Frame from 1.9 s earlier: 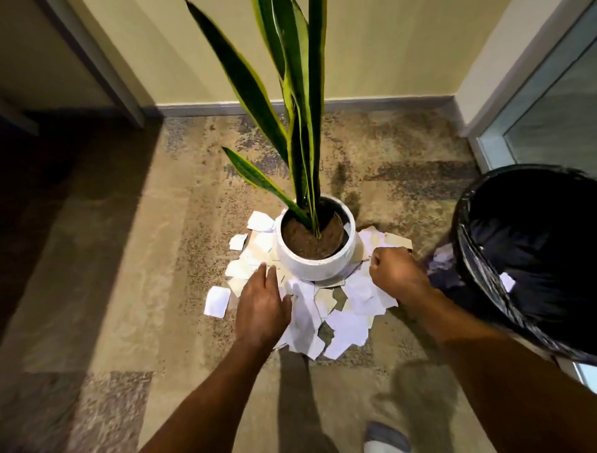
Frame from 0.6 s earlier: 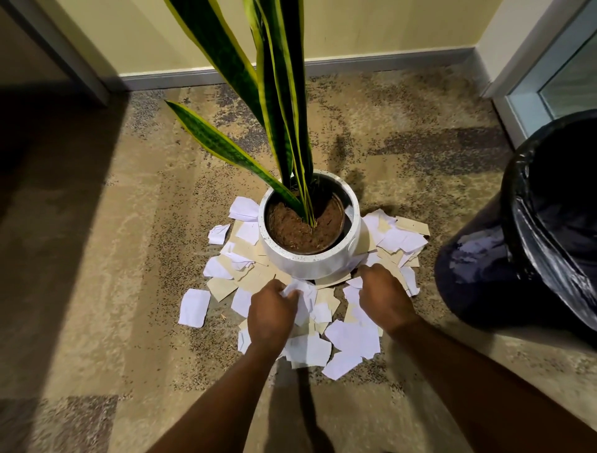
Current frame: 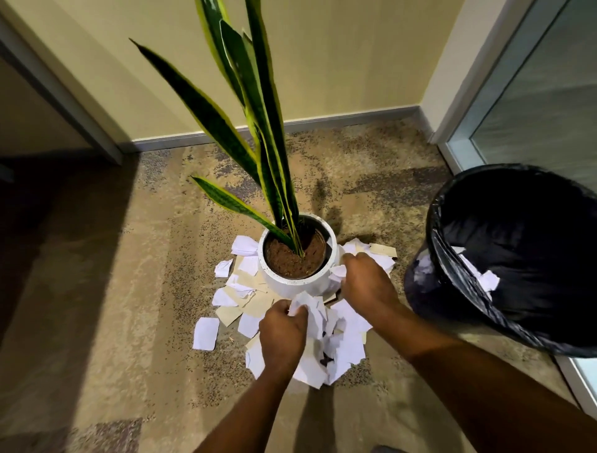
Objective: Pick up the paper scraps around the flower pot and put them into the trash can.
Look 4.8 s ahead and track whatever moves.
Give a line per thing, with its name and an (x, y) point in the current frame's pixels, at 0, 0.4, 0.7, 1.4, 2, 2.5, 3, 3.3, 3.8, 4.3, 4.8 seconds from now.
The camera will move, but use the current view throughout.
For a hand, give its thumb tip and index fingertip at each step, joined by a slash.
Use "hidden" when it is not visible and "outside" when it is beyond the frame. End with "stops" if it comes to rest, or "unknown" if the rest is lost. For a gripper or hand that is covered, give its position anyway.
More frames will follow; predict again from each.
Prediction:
bunch of white paper scraps: (309, 310) (307, 307) (306, 319) (439, 217) hidden hidden hidden hidden hidden hidden hidden
white paper scrap: (339, 273) (352, 281) (349, 278) (535, 171) hidden hidden hidden hidden hidden hidden hidden
white paper scrap: hidden hidden hidden hidden hidden hidden (304, 324) (304, 324) (299, 310) (310, 289) (391, 194)
bunch of white paper scraps: hidden hidden hidden hidden hidden hidden (338, 307) (338, 307) (338, 308) (351, 288) (442, 202)
left hand: (302, 303)/(300, 309) (297, 308)/(300, 300) (291, 309)/(297, 304) (428, 198)/(429, 200) (475, 208)/(470, 193) (312, 297)/(315, 290) (302, 336)/(301, 307) (295, 331)/(294, 304) (293, 311)/(295, 311) (311, 291)/(306, 296) (397, 201)/(382, 219)
right hand: (346, 275)/(345, 262) (358, 283)/(360, 272) (353, 284)/(356, 274) (491, 197)/(492, 201) (498, 206)/(520, 194) (356, 295)/(359, 291) (338, 310)/(338, 289) (341, 313)/(343, 288) (340, 302)/(340, 291) (355, 279)/(357, 276) (453, 197)/(460, 208)

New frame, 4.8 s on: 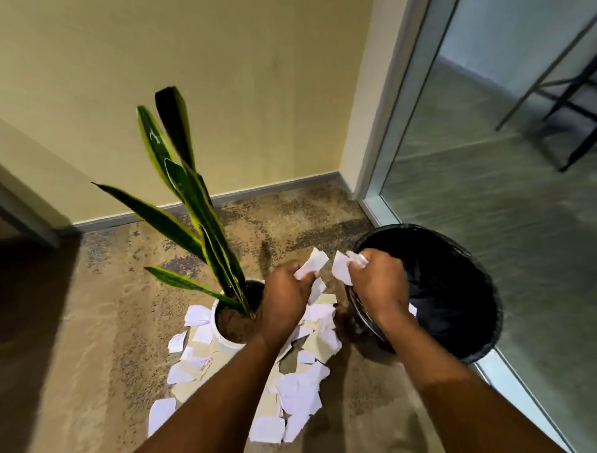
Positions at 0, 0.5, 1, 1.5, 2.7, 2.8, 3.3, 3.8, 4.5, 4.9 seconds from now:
white paper scrap: (312, 263) (388, 268) hidden hidden hidden hidden hidden hidden hidden hidden
bunch of white and beige paper scraps: (268, 429) (268, 429) (268, 429) (268, 429) (276, 390) (278, 388) (291, 326) (396, 259) hidden hidden
small white paper scrap: hidden hidden hidden (303, 375) (289, 364) (293, 357) (307, 313) (421, 259) hidden hidden
left hand: (316, 269)/(306, 286) (391, 264)/(385, 253) (338, 258)/(347, 252) (267, 357)/(269, 348) (267, 381)/(268, 372) (270, 375)/(270, 366) (279, 319)/(280, 306) (379, 254)/(380, 242) (340, 280)/(350, 273) (279, 372)/(277, 358)
right hand: (354, 262)/(361, 268) (408, 258)/(411, 262) (344, 254)/(342, 258) (302, 346)/(298, 353) (294, 363)/(293, 358) (296, 359)/(293, 350) (314, 312)/(307, 306) (427, 264)/(421, 257) (353, 278)/(352, 276) (303, 357)/(300, 347)

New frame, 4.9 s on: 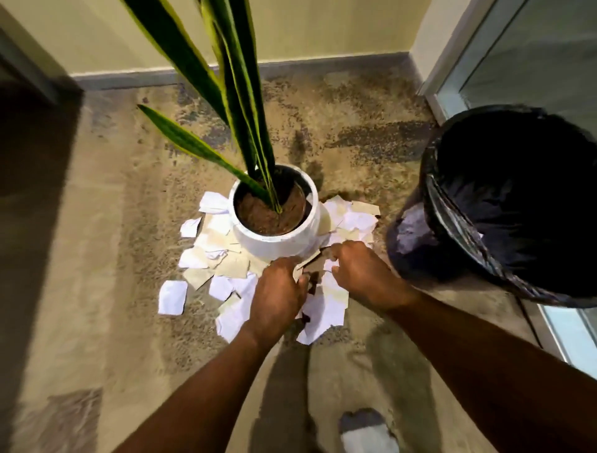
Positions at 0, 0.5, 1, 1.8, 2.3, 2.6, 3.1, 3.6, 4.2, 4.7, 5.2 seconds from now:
pale beige paper scrap: hidden (298, 298) (294, 300) (328, 226) (520, 108) hidden hidden hidden hidden hidden hidden
white paper scrap: (331, 285) (331, 285) (315, 295) (345, 199) outside (568, 184) hidden hidden hidden hidden hidden
beige paper scrap: hidden (289, 274) (289, 274) (289, 274) (289, 274) (289, 274) (289, 274) (289, 274) (288, 268) (298, 260) (430, 101)
small white paper scrap: hidden hidden hidden hidden hidden hidden hidden (312, 280) (312, 280) (325, 263) (432, 103)
left hand: (304, 275)/(302, 260) (292, 304)/(292, 273) (289, 292)/(290, 284) (328, 217)/(321, 224) (521, 93)/(491, 116) (588, 131)/(530, 151) (341, 216)/(349, 206) (299, 294)/(281, 268) (293, 282)/(284, 275) (297, 284)/(293, 278) (386, 155)/(391, 155)
right hand: (335, 264)/(332, 253) (320, 300)/(315, 276) (324, 285)/(321, 278) (349, 198)/(349, 192) outside (596, 140)/(596, 175) (366, 200)/(363, 209) (313, 291)/(316, 265) (317, 284)/(312, 267) (331, 261)/(324, 257) (430, 115)/(424, 123)

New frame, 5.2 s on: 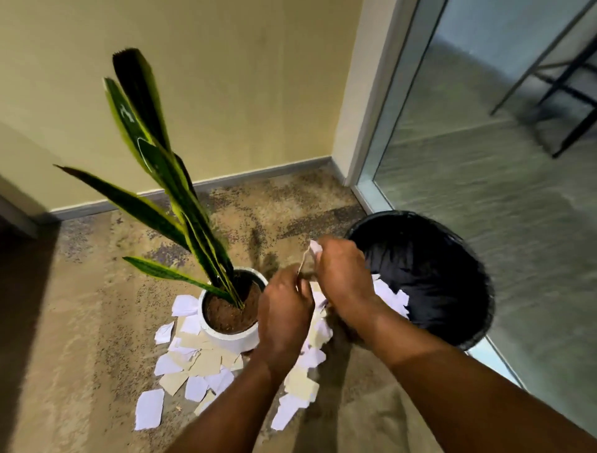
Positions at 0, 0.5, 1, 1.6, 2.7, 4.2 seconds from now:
bunch of beige and white paper scraps: (301, 385) (301, 385) (301, 385) (305, 380) (287, 347) hidden
left hand: (297, 277)/(302, 275) (351, 285)/(330, 251) (290, 363)/(275, 343) (308, 383)/(284, 365) (278, 343)/(279, 347) (276, 361)/(277, 356)
right hand: (319, 250)/(318, 252) (357, 283)/(367, 250) (296, 343)/(292, 331) (306, 366)/(295, 349) (286, 319)/(285, 311) (286, 346)/(283, 343)

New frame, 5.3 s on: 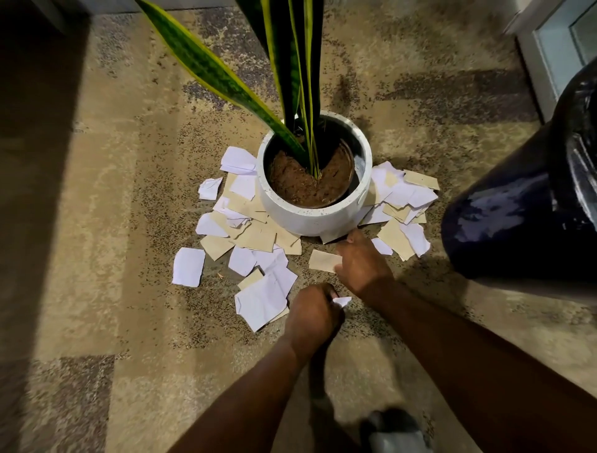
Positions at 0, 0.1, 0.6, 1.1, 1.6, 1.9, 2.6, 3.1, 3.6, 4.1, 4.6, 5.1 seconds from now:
rectangular beige paper scrap: (325, 262) (329, 264) (433, 144) hidden hidden hidden hidden hidden hidden hidden hidden hidden
bunch of large white paper scraps: (261, 303) (261, 303) (261, 303) (261, 303) (261, 303) (261, 303) (261, 303) (262, 292) (270, 298) (323, 256) (409, 193) outside
beige paper scrap: hidden hidden hidden hidden hidden hidden hidden hidden hidden (288, 267) (368, 202) outside
left hand: (338, 304)/(338, 304) (336, 296)/(336, 302) (429, 173)/(422, 227) outside (389, 132)/(374, 116) (261, 176)/(265, 127) (256, 304)/(235, 270) (259, 299)/(244, 277) (251, 281)/(244, 293) (269, 261)/(263, 253) (355, 201)/(367, 212) outside
right hand: (338, 263)/(339, 248) (346, 264)/(340, 252) (449, 166)/(449, 147) outside (448, 188)/(448, 136) (369, 226)/(369, 182) (301, 281)/(296, 272) (260, 300)/(276, 280) (282, 291)/(279, 281) (336, 252)/(336, 238) (430, 194)/(423, 213) outside

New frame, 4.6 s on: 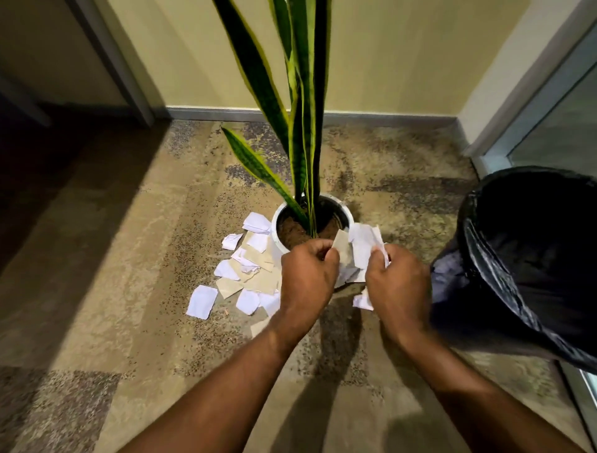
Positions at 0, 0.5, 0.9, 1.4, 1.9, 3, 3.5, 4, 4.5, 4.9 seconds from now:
bunch of large white paper scraps: (368, 245) (571, 204) hidden hidden hidden hidden hidden hidden hidden hidden
beige paper scrap: (341, 248) (535, 194) hidden hidden hidden hidden hidden hidden hidden hidden
rectangular beige paper scrap: (260, 328) (260, 328) (260, 328) (260, 328) (260, 328) (251, 292) (288, 270) (518, 180) hidden hidden
white paper scrap: (248, 302) (248, 302) (248, 302) (248, 302) (248, 302) (271, 298) (327, 270) (586, 187) hidden hidden
left hand: (333, 247)/(341, 256) (532, 189)/(508, 205) (476, 216)/(463, 186) (268, 331)/(248, 321) (255, 329)/(249, 326) (261, 301)/(256, 289) (290, 264)/(291, 268) (524, 174)/(494, 192) (417, 197)/(412, 210) (382, 282)/(388, 272)
right hand: (382, 247)/(380, 261) outside/(595, 225) (532, 198)/(547, 183) (281, 327)/(286, 326) (265, 302)/(285, 297) (275, 305)/(275, 306) (334, 268)/(335, 267) (585, 203)/(580, 210) (460, 175)/(462, 173) (382, 302)/(391, 288)

